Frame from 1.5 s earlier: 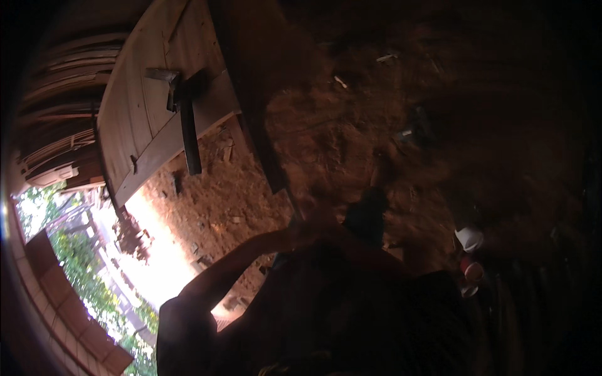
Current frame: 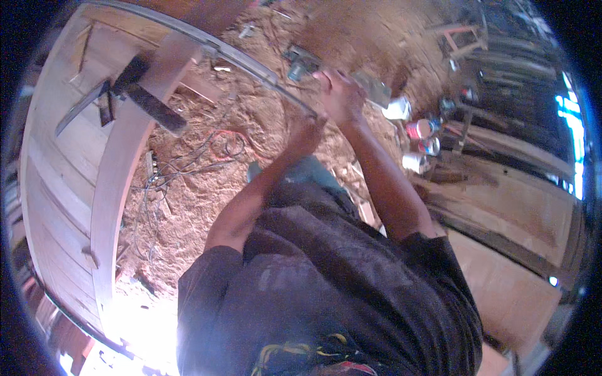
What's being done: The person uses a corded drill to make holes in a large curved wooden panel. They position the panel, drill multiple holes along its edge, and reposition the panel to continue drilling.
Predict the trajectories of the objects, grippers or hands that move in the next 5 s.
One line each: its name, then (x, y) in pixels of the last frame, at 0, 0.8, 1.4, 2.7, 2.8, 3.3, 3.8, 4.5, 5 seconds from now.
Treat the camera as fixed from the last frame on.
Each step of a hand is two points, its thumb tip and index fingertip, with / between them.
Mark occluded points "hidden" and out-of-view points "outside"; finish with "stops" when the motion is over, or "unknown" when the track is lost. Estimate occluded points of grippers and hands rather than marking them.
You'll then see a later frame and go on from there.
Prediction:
small wooden block: (90, 256) (90, 256) (90, 256) (93, 268) (100, 273) (211, 306) hidden hidden hidden
flat light wooden offcut: (80, 45) (80, 45) (80, 45) (79, 261) (94, 259) (211, 308) hidden hidden hidden
long metal bar clamp: (202, 39) (93, 45) stops
left hand: (325, 119)/(318, 126) (215, 271)/(218, 270) (150, 269)/(148, 272) (94, 259)/(96, 261) (104, 266)/(107, 264) (204, 298)/(214, 289) (256, 297)/(256, 289) (252, 311)/(252, 307) (221, 310)/(221, 303)
right hand: (317, 80)/(321, 80) (301, 74)/(307, 67) (119, 48)/(125, 42) (82, 230)/(73, 219) (102, 235)/(95, 227) (213, 302)/(211, 296) (168, 375)/outside (196, 239)/(195, 229) (191, 247)/(190, 242)

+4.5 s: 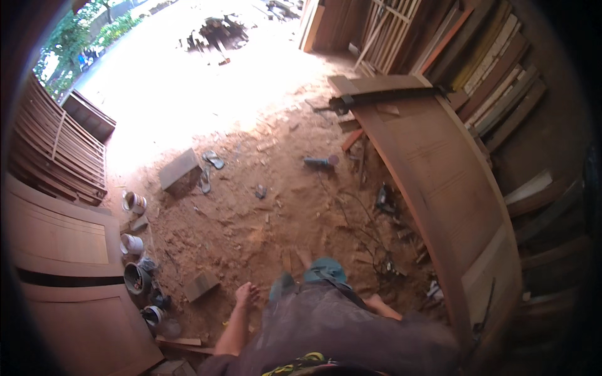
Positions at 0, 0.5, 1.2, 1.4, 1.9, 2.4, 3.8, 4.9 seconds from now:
dark-handled hammer: (477, 334) (477, 334) (467, 343) (468, 341) (373, 349) (255, 324) (209, 341) (209, 341)
left hand: (239, 286)/(242, 289) (268, 263)/(268, 264) (304, 317)/(301, 317) (310, 320)/(308, 320) (291, 329)/(293, 329) (250, 332)/(260, 330) (240, 329)/(243, 328) (298, 307)/(286, 305)
right hand: (349, 302)/(353, 304) (369, 315)/(369, 314) (455, 334)/(459, 335) (453, 332)/(456, 334) (414, 322)/(413, 328) (266, 357)/(267, 352) (343, 281)/(343, 284) (360, 286)/(360, 289)

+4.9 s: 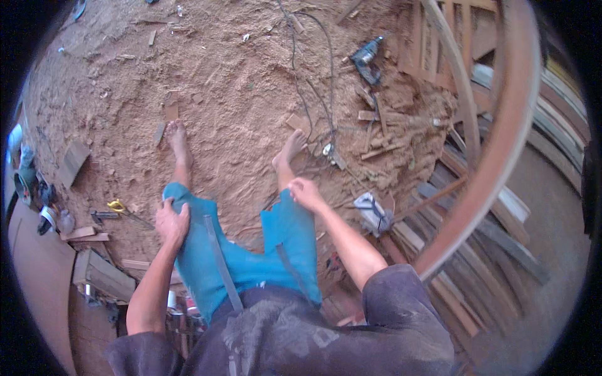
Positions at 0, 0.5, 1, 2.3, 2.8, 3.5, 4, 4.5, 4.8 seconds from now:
teal corded drill: (366, 59) (363, 55) (340, 66) hidden hidden hidden hidden hidden hidden
left hand: (186, 207)/(170, 198) (181, 216)/(175, 211) (190, 207)/(183, 203) unknown
right hand: (289, 182)/(288, 185) (361, 80)/(370, 71) (347, 88)/(352, 79) (188, 150)/(188, 143) (321, 20)/(267, 35) (98, 69)/(111, 73) unknown

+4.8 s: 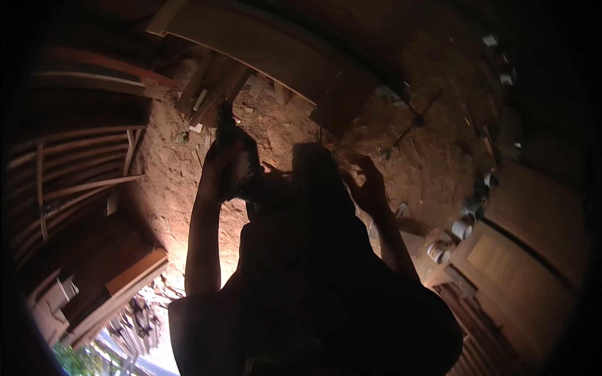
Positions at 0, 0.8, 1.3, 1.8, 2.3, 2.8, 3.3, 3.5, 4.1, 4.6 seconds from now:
teal corded drill: (237, 158) (417, 129) (398, 111) (399, 108) (404, 99) (399, 97) (395, 101) (392, 103) (392, 106) (388, 108)
left hand: (237, 147)/(242, 140) (406, 132)/(380, 112) (455, 129)/(428, 98) (445, 118)/(419, 92) (438, 101)/(411, 83) (422, 99)/(403, 77) (410, 99)/(394, 75) (408, 102)/(392, 78) (406, 103)/(391, 81) (406, 106)/(389, 83)
right hand: (339, 174)/(345, 156) (418, 174)/(422, 162) (442, 168)/(443, 152) (439, 163)/(438, 148) (443, 112)/(438, 129) (429, 117)/(424, 118) (425, 128)/(425, 112) (413, 124)/(420, 117) (409, 124)/(418, 119) (404, 126)/(416, 120)

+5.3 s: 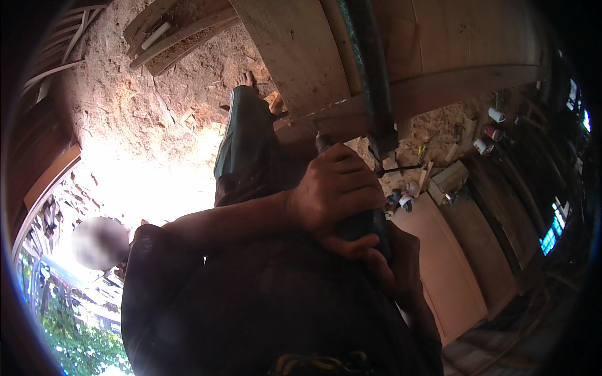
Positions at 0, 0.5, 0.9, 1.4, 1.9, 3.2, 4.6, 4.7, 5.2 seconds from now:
teal corded drill: (357, 216) (352, 210) (347, 175) (394, 236) (405, 214) (403, 213) (394, 220) (396, 217) (394, 207)
left hand: (368, 237)/(378, 199) (365, 228)/(376, 193) (358, 181)/(365, 163) (411, 251)/(416, 229) (427, 232)/(425, 209) (426, 228)/(426, 205) (414, 238)/(420, 207) (413, 234)/(418, 205) (414, 222)/(410, 197)
right hand: (354, 253)/(367, 231) (353, 243)/(369, 227) (352, 200)/(356, 201) (399, 270)/(393, 262) (416, 248)/(399, 245) (415, 247)/(399, 242) (388, 259)/(400, 232) (392, 256)/(399, 228) (393, 243)/(396, 224)

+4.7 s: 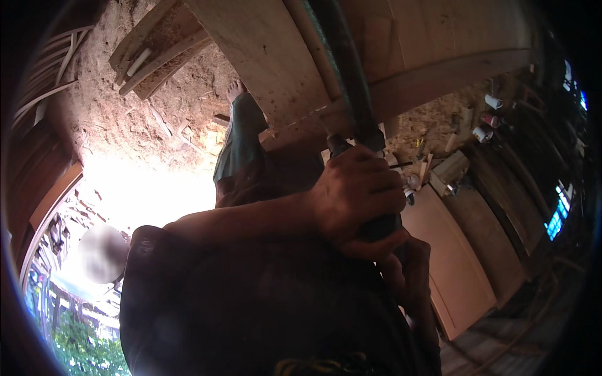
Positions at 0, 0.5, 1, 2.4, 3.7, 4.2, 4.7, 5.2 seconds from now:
teal corded drill: (376, 218) (374, 209) (369, 202) (374, 220) (372, 219) (368, 213) (360, 206) (346, 170)
left hand: (392, 236)/(396, 206) (393, 223)/(388, 199) (388, 215)/(385, 190) (394, 234)/(392, 214) (389, 234)/(388, 212) (386, 225)/(382, 204) (375, 214)/(377, 195) (363, 178)/(360, 173)
right hand: (374, 256)/(384, 228) (374, 243)/(380, 224) (365, 237)/(375, 216) (381, 253)/(369, 253) (370, 253)/(372, 236) (366, 245)/(368, 227) (361, 237)/(364, 224) (345, 198)/(351, 207)

